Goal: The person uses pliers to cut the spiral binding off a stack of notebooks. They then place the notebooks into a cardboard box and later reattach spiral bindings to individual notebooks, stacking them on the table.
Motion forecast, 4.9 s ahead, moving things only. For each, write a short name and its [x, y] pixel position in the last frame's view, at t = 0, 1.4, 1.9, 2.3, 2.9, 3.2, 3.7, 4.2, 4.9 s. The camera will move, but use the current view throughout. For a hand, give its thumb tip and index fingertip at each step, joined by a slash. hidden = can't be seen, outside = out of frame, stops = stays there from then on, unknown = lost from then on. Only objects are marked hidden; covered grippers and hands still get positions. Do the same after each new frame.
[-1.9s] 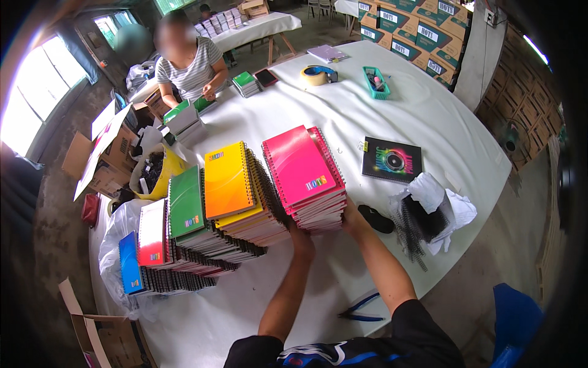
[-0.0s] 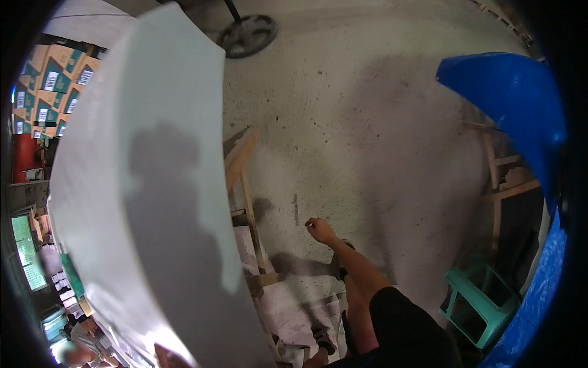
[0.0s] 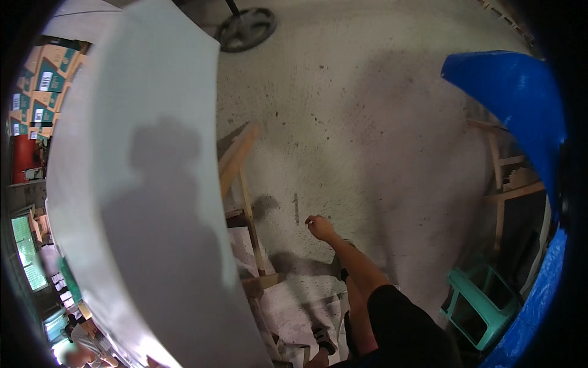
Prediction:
single black spiral coil: [296, 209] [385, 241] [334, 297] [270, 348] outside hidden hidden hidden hidden
left hand: [213, 360]/[172, 335] outside outside outside outside outside outside outside unknown
right hand: [309, 227]/[307, 222] [391, 254]/[387, 240] [401, 314]/[401, 303] outside outside unknown

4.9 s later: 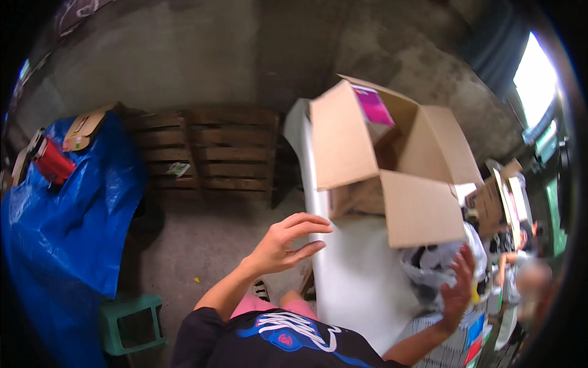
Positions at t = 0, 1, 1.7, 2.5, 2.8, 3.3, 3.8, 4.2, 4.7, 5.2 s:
large open cardboard box: [390, 164] [388, 153] [402, 169] [406, 174] [405, 171] [395, 148] [395, 143] [391, 144] [396, 152] [396, 152]
bundle of purple unbound notebooks: [372, 107] [373, 103] [378, 109] [371, 127] [372, 124] [366, 119] [359, 128] [375, 130] [423, 136] [440, 106]
left hand: [325, 248]/[334, 232] [341, 174]/[377, 149] [349, 95]/[365, 86] [365, 83]/[382, 99] [366, 81]/[384, 98] [362, 75]/[386, 84] [369, 75]/[375, 71] [371, 72]/[380, 74] [379, 90]/[401, 89] [409, 82]/[414, 117]
right hand: [445, 284]/[458, 258] [389, 117]/[373, 127] [368, 103]/[353, 111] [361, 109]/[352, 117] [359, 107]/[352, 114] [367, 107]/[364, 121] [371, 111]/[364, 118] [396, 121]/[380, 128] [436, 132]/[422, 138] [449, 149]/[438, 145]

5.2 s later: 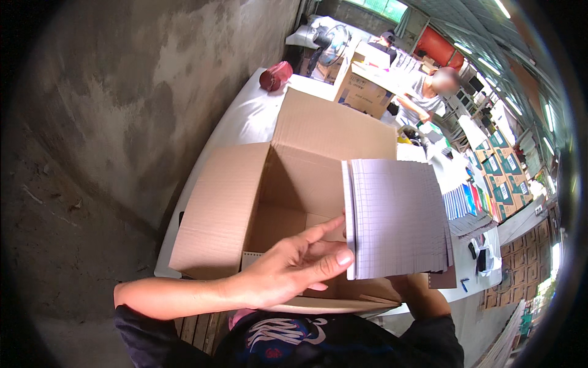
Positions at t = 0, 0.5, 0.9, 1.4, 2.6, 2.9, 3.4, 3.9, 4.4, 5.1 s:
large open cardboard box: [299, 212] [299, 212] [299, 212] [299, 212] [299, 212] [299, 212] [339, 238] [315, 228] stops
bundle of purple unbound notebooks: [398, 221] [440, 279] [432, 299] [429, 298] [445, 316] [431, 315] [458, 287] [453, 256] stops
loose purple notebook cover: hidden hidden [355, 264] [371, 276] [284, 273] [290, 277] hidden hidden hidden hidden
left hand: [342, 254]/[331, 224] [362, 277]/[354, 242] [363, 289]/[334, 224] [368, 292]/[339, 220] [263, 284]/[278, 292] [270, 282]/[292, 292] [353, 322]/[366, 274] [327, 317]/[326, 303] [330, 316]/[329, 307] [351, 311]/[356, 289]
right hand: [415, 228]/[363, 197] [427, 259]/[384, 225] [424, 280]/[388, 248] [424, 283]/[388, 251] [439, 330]/[435, 306] [424, 337]/[421, 320] [461, 291]/[457, 281] [452, 251]/[444, 248] [450, 246]/[442, 246] [489, 238]/[486, 224]

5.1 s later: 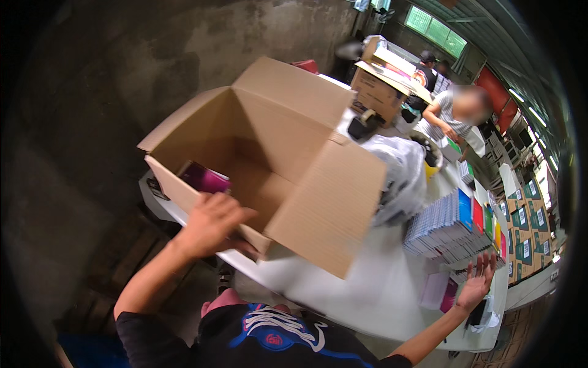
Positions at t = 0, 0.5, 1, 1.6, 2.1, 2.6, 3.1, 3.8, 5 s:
large open cardboard box: [262, 170] [248, 162] [257, 143] [250, 160] [232, 168] [237, 168] [235, 170] [268, 186] [266, 172]
bundle of purple unbound notebooks: [205, 180] [205, 180] [249, 194] [235, 211] [209, 200] [213, 202] [221, 170] [477, 326] [462, 290]
left hand: [245, 251]/[251, 217] [178, 202]/[175, 180] [184, 190]/[189, 178] [177, 189]/[185, 186] [165, 192]/[176, 190] [166, 192]/[178, 192] [169, 193]/[173, 189] [174, 184]/[169, 160] [200, 190]/[197, 190]
right hand: [489, 271]/[490, 253] [245, 194]/[240, 152] [232, 187]/[242, 197] [226, 182]/[228, 200] [195, 181]/[210, 186] [205, 190]/[209, 192] [219, 166]/[219, 163] [482, 353]/[497, 326] [491, 296]/[490, 292]

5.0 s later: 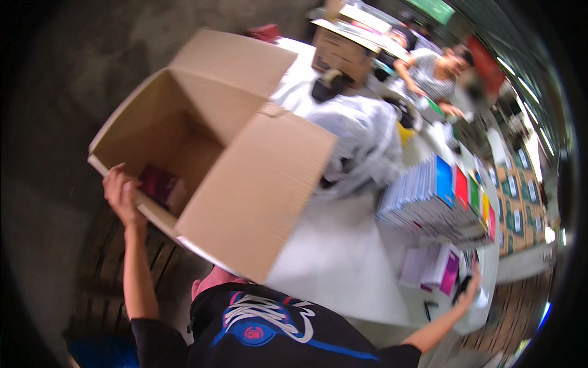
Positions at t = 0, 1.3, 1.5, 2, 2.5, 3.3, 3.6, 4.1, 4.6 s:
large open cardboard box: [202, 152] [197, 149] [195, 152] [206, 159] [210, 133] stops
bundle of purple unbound notebooks: [162, 187] [172, 202] [170, 199] [174, 196] [277, 281] [300, 366] [352, 367] [451, 306] [467, 264]
left hand: [133, 183]/[136, 183] [131, 209]/[119, 191] [136, 207]/[117, 184] [132, 209]/[125, 188] [120, 204]/[105, 163] outside/[321, 330] [354, 364]/[370, 320] [440, 305]/[442, 254] [444, 271]/[432, 235]
right hand: [479, 275]/[479, 269] [159, 190]/[174, 196] [157, 191]/[164, 201] [178, 195]/[182, 196] [270, 314]/[323, 228] [297, 367]/[301, 359] outside/[348, 361] [449, 312]/[446, 303] [473, 267]/[468, 263]

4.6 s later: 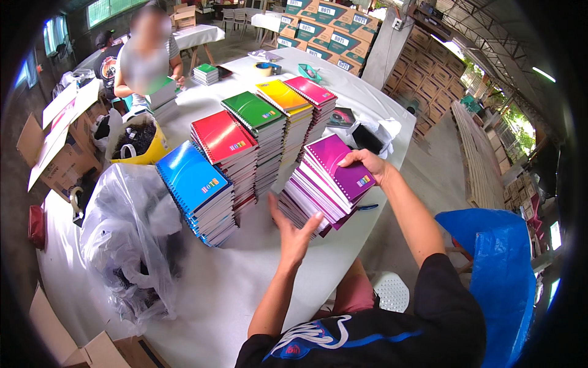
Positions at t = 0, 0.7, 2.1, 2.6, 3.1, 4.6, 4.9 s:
bundle of purple unbound notebooks: [333, 175] [330, 178] [319, 153] [316, 149] stops
small white plastic bag: [375, 135] [375, 135] [375, 135] [375, 135] [369, 136] [362, 125] [372, 112]
left hand: [319, 212]/[269, 196] [318, 230]/[285, 231] [314, 206]/[287, 215] [313, 229]/[290, 230] [337, 245]/[304, 243] [370, 160]/[356, 148] unknown
right hand: [346, 157]/[336, 160] [346, 169]/[331, 178] [317, 138]/[311, 149] [325, 130]/[309, 136] [378, 140]/[384, 137] [371, 134]/[376, 135] [381, 119]/[385, 121]

